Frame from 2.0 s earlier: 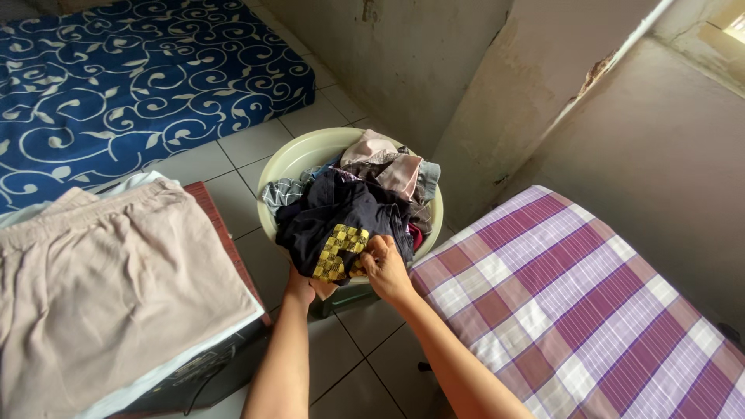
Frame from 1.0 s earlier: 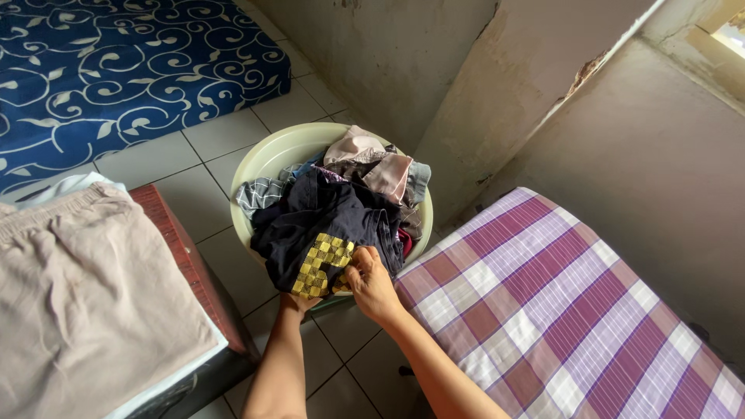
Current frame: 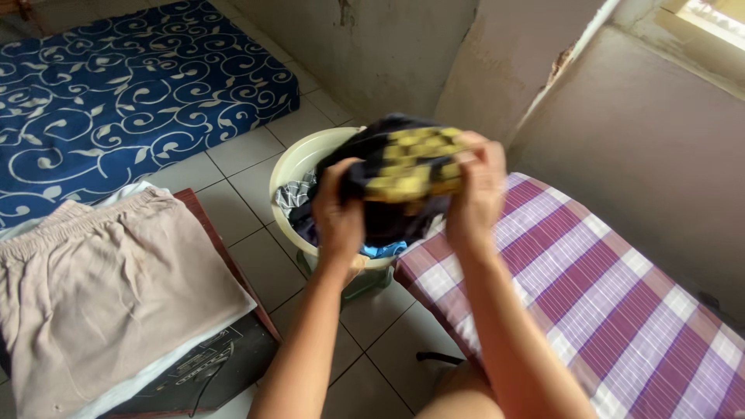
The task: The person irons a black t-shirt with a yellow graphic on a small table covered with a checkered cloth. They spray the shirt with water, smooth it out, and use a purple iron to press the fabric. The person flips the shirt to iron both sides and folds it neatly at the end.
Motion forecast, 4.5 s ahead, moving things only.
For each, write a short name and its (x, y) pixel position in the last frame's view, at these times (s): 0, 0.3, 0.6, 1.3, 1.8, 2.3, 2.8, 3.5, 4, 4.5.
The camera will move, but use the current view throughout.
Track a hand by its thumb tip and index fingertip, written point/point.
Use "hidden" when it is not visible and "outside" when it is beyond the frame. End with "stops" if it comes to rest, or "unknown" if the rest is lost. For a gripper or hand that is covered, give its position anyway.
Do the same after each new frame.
black t-shirt with yellow graphic: (396, 172) (663, 267) (645, 364) (663, 383) (638, 365) (658, 385) outside outside (619, 414) (587, 401)
left hand: (359, 187)/(362, 165) (604, 318)/(619, 270) (583, 385)/(569, 321) (648, 404)/(650, 384) (617, 392)/(622, 374) (645, 338)/(613, 295) outside outside (571, 323)/(567, 278) (503, 339)/(524, 302)
right hand: (464, 159)/(460, 152) outside (587, 397)/(605, 377) outside outside outside (713, 389)/(731, 365) outside (723, 410)/outside outside

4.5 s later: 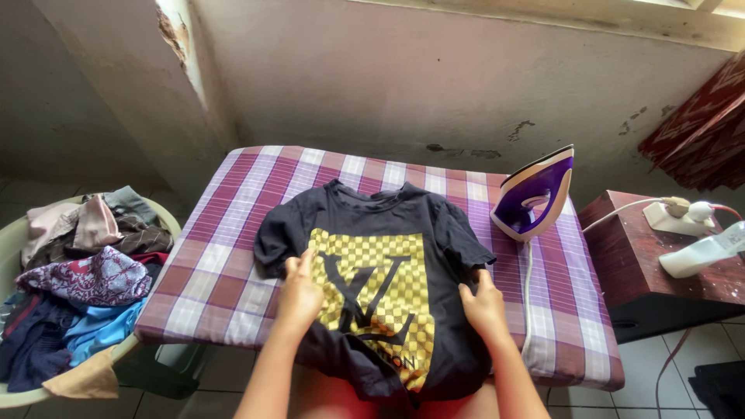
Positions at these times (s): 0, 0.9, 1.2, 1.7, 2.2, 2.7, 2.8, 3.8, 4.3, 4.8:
black t-shirt with yellow graphic: (378, 285) (379, 291) (380, 294) (387, 294) (360, 304) (388, 286) stops
white spray bottle with purple nozzle: (702, 253) (702, 253) (702, 253) (702, 253) (702, 253) (702, 253) (702, 253) outside hidden outside
left hand: (312, 287)/(310, 246) (318, 276)/(285, 259) (311, 284)/(280, 254) (311, 261)/(296, 228) (280, 279)/(261, 256) (314, 245)/(313, 220) (315, 250)/(309, 227) (700, 299)/(709, 258) (506, 278)/(517, 259) (362, 309)/(364, 298)
right hand: (460, 285)/(476, 270) (473, 277)/(508, 267) (476, 289)/(491, 275) (473, 270)/(470, 261) (466, 282)/(470, 285) (541, 249)/(549, 249) (542, 264)/(561, 261) outside (571, 271)/(541, 271) (499, 301)/(484, 306)

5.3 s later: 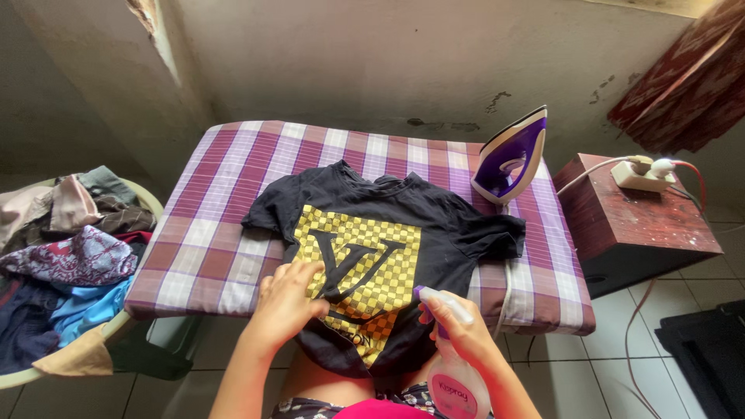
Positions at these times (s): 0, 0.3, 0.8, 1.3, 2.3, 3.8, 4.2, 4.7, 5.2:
black t-shirt with yellow graphic: (375, 258) (369, 263) (386, 243) (390, 247) (391, 181) (331, 239) stops
white spray bottle with purple nozzle: (454, 363) (459, 357) (482, 343) (467, 354) (521, 232) (408, 320) (437, 287) (402, 294) (473, 306)
left hand: (322, 298)/(322, 266) (301, 285)/(307, 288) (355, 171)/(347, 145) (335, 273)/(319, 272) (358, 218)/(322, 158) (264, 237)/(248, 215) (263, 239)/(248, 216) (271, 235)/(258, 213) (356, 246)/(352, 226)
right hand: (432, 299)/(422, 304) (441, 294)/(428, 292) (475, 280)/(457, 274) (443, 289)/(437, 295) (508, 189)/(487, 167) (365, 275)/(367, 274) (417, 222)/(411, 225) (362, 234)/(362, 237) (467, 243)/(465, 251)

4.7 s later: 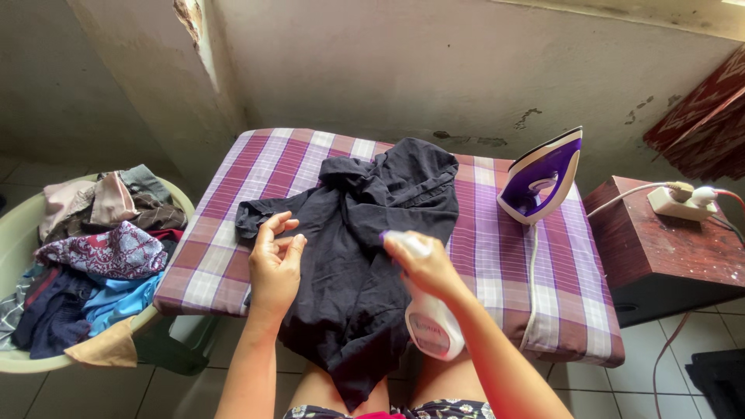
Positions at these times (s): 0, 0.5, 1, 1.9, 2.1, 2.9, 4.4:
black t-shirt with yellow graphic: (355, 256) (355, 256) (355, 256) (355, 256) (366, 249) (405, 303) (412, 304)
white spray bottle with purple nozzle: (428, 305) (500, 323) (707, 252) (696, 231) stops
left hand: (302, 238)/(291, 216) (384, 253)/(380, 234) (564, 271)/(569, 250) (481, 225)/(482, 212) (348, 223)/(338, 207) (336, 244)/(294, 220) (353, 253)/(344, 243)
right hand: (391, 242)/(390, 245) (497, 257)/(493, 265) (720, 209)/outside (540, 236)/(550, 225) (404, 260)/(419, 230) (413, 257)/(428, 226) (422, 216)/(427, 205)

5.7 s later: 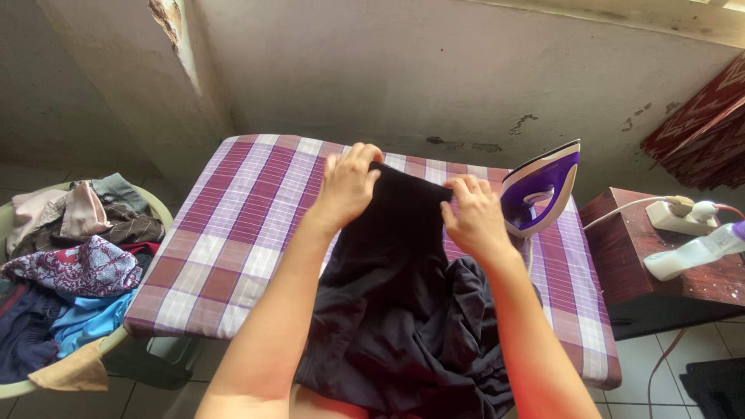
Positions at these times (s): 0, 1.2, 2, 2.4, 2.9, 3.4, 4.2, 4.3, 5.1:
black t-shirt with yellow graphic: (402, 303) (411, 311) (406, 318) (407, 324) (407, 323) (415, 319) (415, 316) (410, 317) (408, 319)
purple iron: (540, 192) (540, 192) (540, 192) (540, 192) (540, 192) (540, 192) (426, 246) (411, 244) (386, 246)
left hand: (379, 181)/(374, 165) (375, 209)/(367, 204) (345, 241)/(339, 242) (352, 255)/(351, 242) (351, 255)/(349, 244) (345, 254)/(339, 237) (347, 257)/(334, 246) (342, 260)/(331, 249) (328, 271)/(313, 257)
right hand: (444, 212)/(450, 192) (419, 234)/(430, 226) (414, 251)/(420, 241) (408, 258)/(410, 247) (408, 259)/(409, 246) (427, 251)/(431, 244) (439, 231)/(438, 224) (417, 230)/(418, 226) (395, 231)/(391, 228)

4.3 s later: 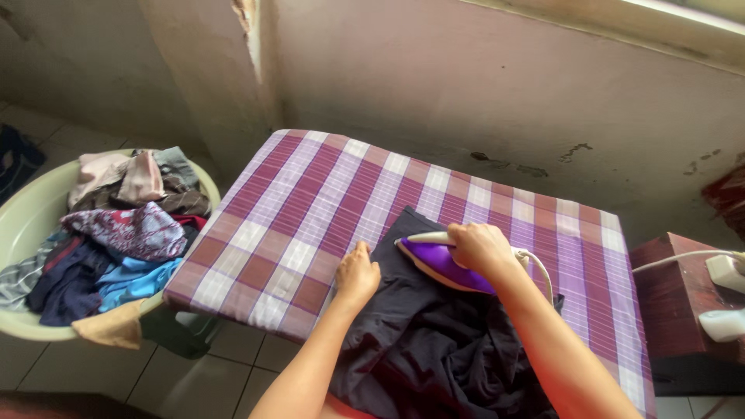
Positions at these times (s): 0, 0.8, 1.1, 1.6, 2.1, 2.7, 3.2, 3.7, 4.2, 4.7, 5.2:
black t-shirt with yellow graphic: (436, 332) (436, 333) (427, 332) (435, 335) (444, 328) (444, 328) (449, 355) (453, 365) (381, 142) (330, 225) (329, 229)
purple iron: (454, 258) (429, 257) (421, 244) (446, 249) (531, 236) (565, 226) stops
left hand: (376, 262)/(366, 249) (361, 271)/(349, 255) (359, 273)/(346, 255) (365, 263)/(357, 243) (441, 262)/(426, 228) (412, 259)/(394, 228) (423, 283)/(433, 267) (394, 334)/(392, 312) (359, 109)/(343, 89) (396, 299)/(401, 294) (415, 327)/(418, 327)
right hand: (458, 245)/(459, 241) (435, 243)/(431, 239) (426, 227)/(425, 228) (448, 234)/(445, 233) (539, 223)/(538, 222) (568, 236)/(579, 239) (465, 283)/(441, 249) (445, 330)/(429, 297) (439, 99)/(450, 59) (473, 278)/(468, 247) (474, 261)/(477, 262)

